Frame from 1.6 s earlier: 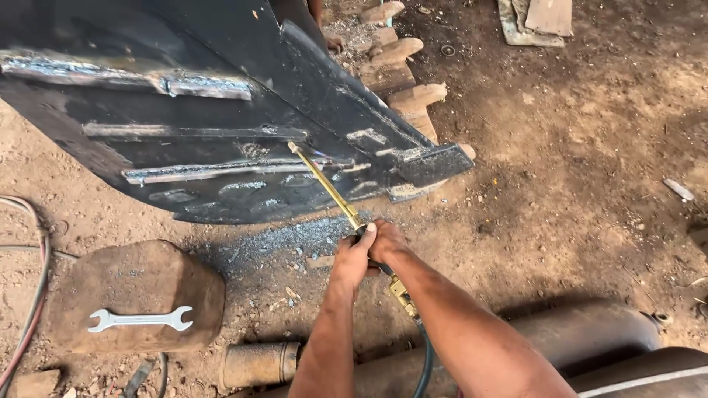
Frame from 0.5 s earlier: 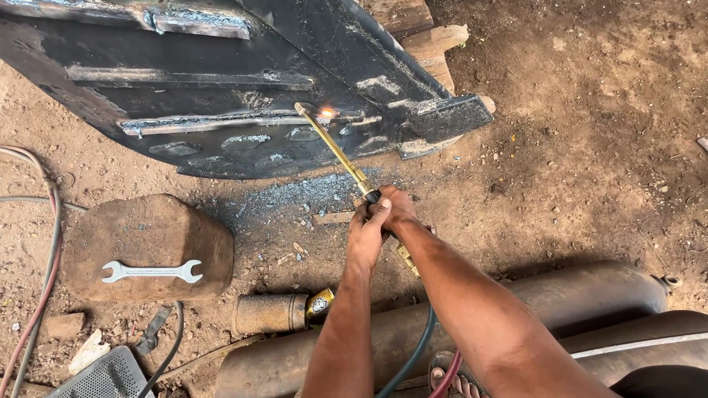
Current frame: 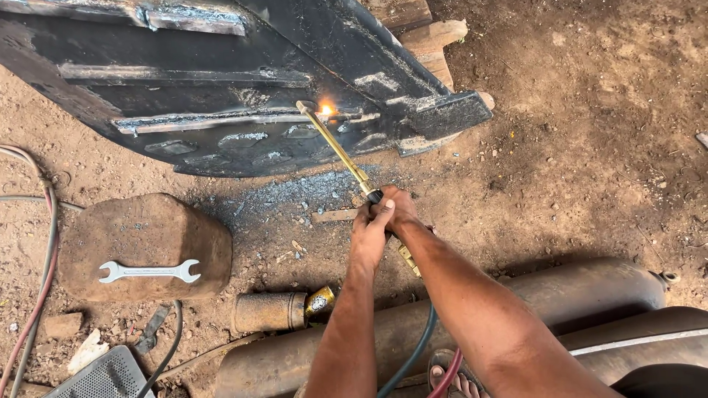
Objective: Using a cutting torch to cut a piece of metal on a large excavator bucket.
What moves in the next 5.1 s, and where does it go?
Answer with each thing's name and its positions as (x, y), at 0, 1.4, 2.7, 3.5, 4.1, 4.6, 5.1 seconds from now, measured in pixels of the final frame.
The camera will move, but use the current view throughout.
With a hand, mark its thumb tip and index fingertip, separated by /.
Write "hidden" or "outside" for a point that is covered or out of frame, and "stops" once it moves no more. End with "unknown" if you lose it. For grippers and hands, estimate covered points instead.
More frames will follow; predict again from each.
left hand: (391, 203)/(371, 202) (385, 202)/(373, 201) (381, 198)/(371, 200) stops
right hand: (375, 211)/(378, 207) (371, 211)/(378, 209) (370, 209)/(372, 200) (367, 209)/(373, 201) (374, 187)/(368, 207) (370, 200)/(374, 203) (368, 204)/(373, 202)

